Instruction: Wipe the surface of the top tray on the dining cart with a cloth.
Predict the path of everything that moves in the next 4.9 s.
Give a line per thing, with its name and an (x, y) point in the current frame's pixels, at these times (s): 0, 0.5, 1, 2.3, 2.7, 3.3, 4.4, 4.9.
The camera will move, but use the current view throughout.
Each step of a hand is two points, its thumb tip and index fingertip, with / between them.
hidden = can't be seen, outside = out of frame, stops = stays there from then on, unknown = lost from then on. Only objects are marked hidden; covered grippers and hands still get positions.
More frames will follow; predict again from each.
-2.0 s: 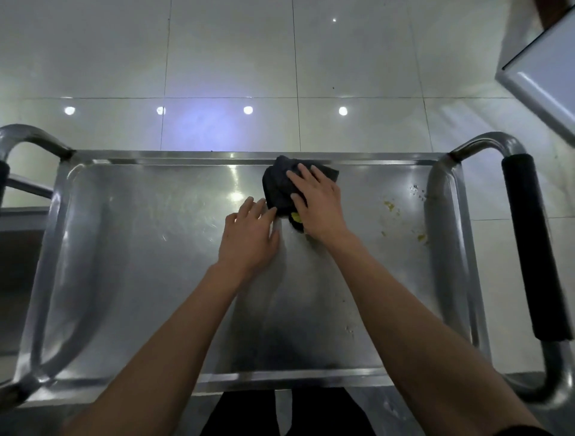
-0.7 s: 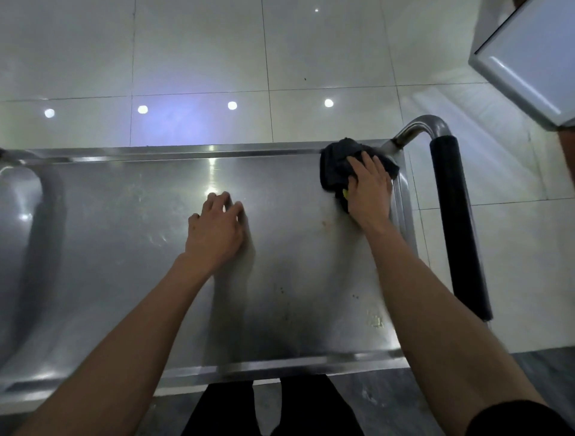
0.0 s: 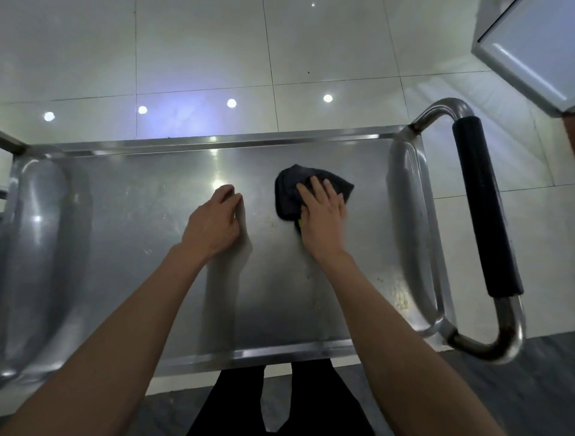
dark cloth with yellow tag: (310, 194) (280, 200) (403, 189) (306, 235) (396, 236) (384, 248) (426, 283) (356, 306)
left hand: (231, 215)/(236, 199) (240, 222)/(237, 207) (245, 224)/(236, 202) (240, 258)/(238, 243) (246, 259)/(239, 240) (261, 295)/(256, 273) (268, 308)/(256, 273) (247, 322)/(259, 297)
right hand: (305, 208)/(302, 186) (281, 217)/(273, 193) (400, 202)/(399, 180) (305, 255)/(299, 228) (393, 250)/(391, 227) (377, 264)/(376, 239) (423, 298)/(423, 274) (349, 321)/(347, 295)

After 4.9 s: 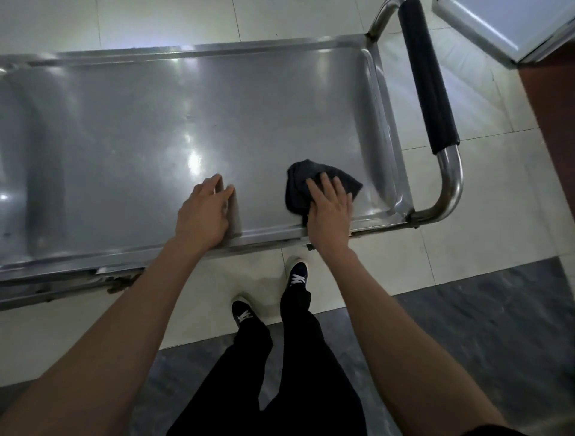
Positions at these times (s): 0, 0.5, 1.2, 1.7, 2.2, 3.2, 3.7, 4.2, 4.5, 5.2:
dark cloth with yellow tag: (320, 189) (265, 225) (378, 206) (376, 185) (364, 116) (356, 163) (351, 184) (323, 86) (311, 65) (317, 207)
left hand: (218, 210)/(228, 189) (211, 222)/(220, 205) (219, 214)/(221, 204) (312, 169)/(310, 147) (313, 172)/(311, 140) (309, 163)/(308, 135) (282, 173)/(278, 145) (283, 173)/(278, 143) (283, 169)/(277, 141) (251, 179)/(249, 157)
right hand: (314, 204)/(311, 181) (267, 241)/(258, 219) (375, 220)/(375, 197) (372, 199)/(371, 178) (359, 128)/(357, 108) (351, 179)/(348, 158) (346, 198)/(344, 177) (321, 96)/(316, 77) (309, 77)/(302, 57) (317, 219)/(307, 199)

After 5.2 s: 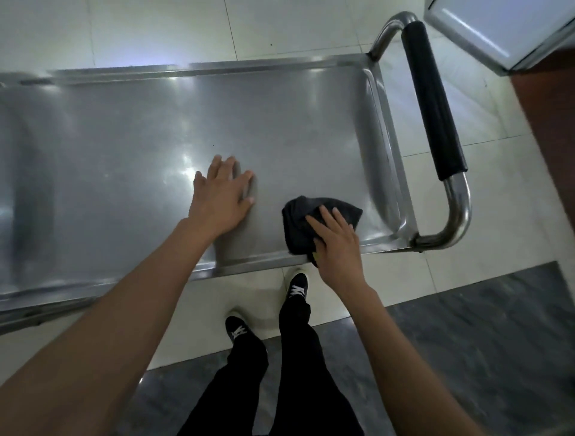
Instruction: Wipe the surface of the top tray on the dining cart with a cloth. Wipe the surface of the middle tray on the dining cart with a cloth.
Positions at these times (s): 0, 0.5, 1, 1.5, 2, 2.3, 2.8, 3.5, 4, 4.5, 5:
dark cloth with yellow tag: (319, 225) (287, 186) (270, 91) (267, 138) (280, 229) (266, 252) (224, 339) (153, 358) (143, 294) (136, 272) (104, 276)
left hand: (250, 197)/(248, 174) (238, 211)/(233, 185) (245, 206)/(236, 182) (244, 209)/(236, 182) (222, 221)/(220, 204) (214, 265)/(212, 240) (180, 368)/(170, 334) (104, 383)/(100, 358) (116, 306)/(111, 289) (112, 295)/(113, 289) (99, 302)/(103, 294)
right hand: (320, 238)/(309, 217) (285, 199)/(276, 178) (267, 99)/(260, 79) (263, 150)/(256, 129) (282, 241)/(274, 223) (279, 260)/(271, 238) (241, 342)/(228, 321) (160, 356)/(153, 338) (149, 291)/(140, 283) (135, 269)/(133, 260) (101, 275)/(91, 265)

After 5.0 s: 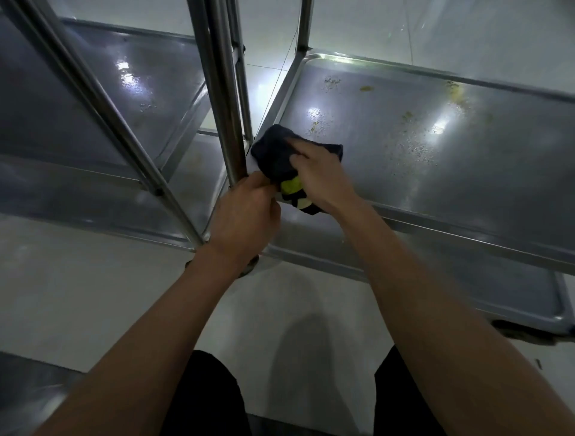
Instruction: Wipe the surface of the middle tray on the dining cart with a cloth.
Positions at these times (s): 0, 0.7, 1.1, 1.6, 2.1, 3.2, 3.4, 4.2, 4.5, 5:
dark cloth with yellow tag: (292, 165) (292, 165) (309, 169) (391, 186) (465, 201) (335, 150) (308, 140) (388, 155) (480, 173) (500, 168)
left hand: (267, 198)/(273, 193) (260, 203)/(268, 201) (283, 196)/(277, 195) (318, 192)/(299, 195) (323, 192)/(300, 198) (305, 191)/(301, 196) (305, 191)/(302, 191) (336, 175)/(329, 165) (343, 171)/(330, 172) (346, 174)/(332, 170)
right hand: (297, 154)/(285, 138) (295, 163)/(274, 151) (314, 168)/(295, 158) (392, 190)/(384, 172) (465, 206)/(457, 187) (333, 154)/(324, 136) (307, 145)/(296, 129) (390, 157)/(379, 141) (482, 177)/(471, 160) (499, 172)/(489, 155)

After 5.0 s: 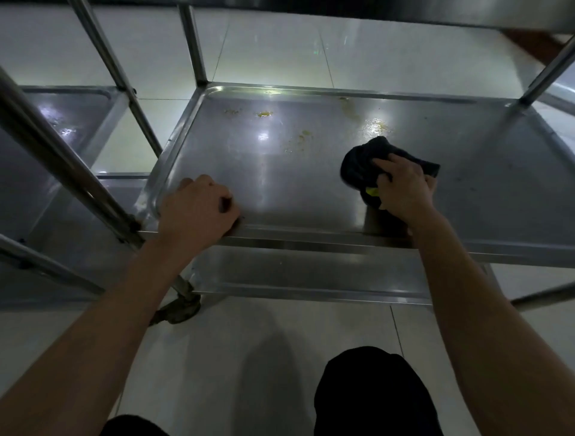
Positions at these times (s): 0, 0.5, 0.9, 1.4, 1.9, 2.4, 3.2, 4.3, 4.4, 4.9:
dark cloth with yellow tag: (384, 171) (253, 152) (201, 153) (344, 149) (382, 153) (240, 148) (339, 162) (369, 205) stops
left hand: (236, 204)/(225, 202) (229, 207)/(218, 216) (226, 208)/(222, 208) (236, 212)/(230, 209) (236, 211)/(232, 211) (234, 211)/(228, 213) (236, 211)/(229, 215) (235, 215)/(225, 216) (235, 217)/(223, 217) (240, 216)/(229, 212)
right hand: (382, 175)/(374, 160) (252, 157)/(240, 143) (205, 155)/(189, 145) (347, 153)/(335, 140) (381, 157)/(370, 144) (241, 157)/(228, 142) (342, 168)/(331, 155) (366, 212)/(363, 195) (367, 213)/(361, 196) (371, 215)/(360, 196)

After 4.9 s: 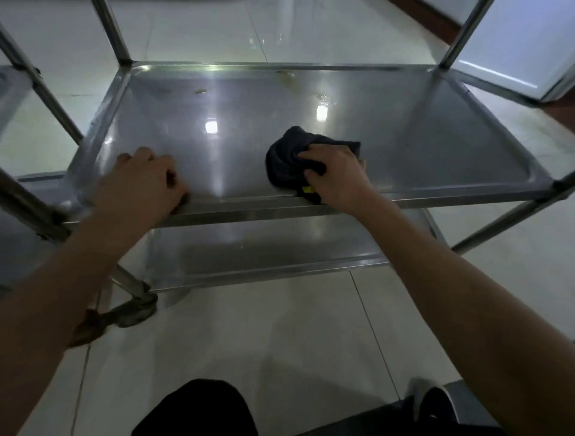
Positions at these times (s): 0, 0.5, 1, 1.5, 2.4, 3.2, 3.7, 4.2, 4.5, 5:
dark cloth with yellow tag: (307, 162) (361, 156) (372, 156) (423, 155) (508, 153) (359, 136) (422, 131) (489, 129) (412, 119) (352, 115)
left hand: (177, 184)/(165, 183) (338, 168)/(332, 152) (355, 171)/(341, 138) (370, 175)/(364, 183) (384, 169)/(373, 181) (375, 171)/(367, 187) (376, 155)/(370, 156) (373, 156)/(369, 156) (369, 156)/(368, 158) (373, 150)/(366, 155)
right hand: (310, 168)/(298, 152) (367, 165)/(353, 155) (375, 162)/(359, 149) (431, 160)/(417, 147) (509, 159)/(496, 146) (367, 142)/(349, 129) (425, 140)/(413, 125) (489, 139)/(476, 124) (416, 128)/(401, 115) (360, 120)/(343, 108)

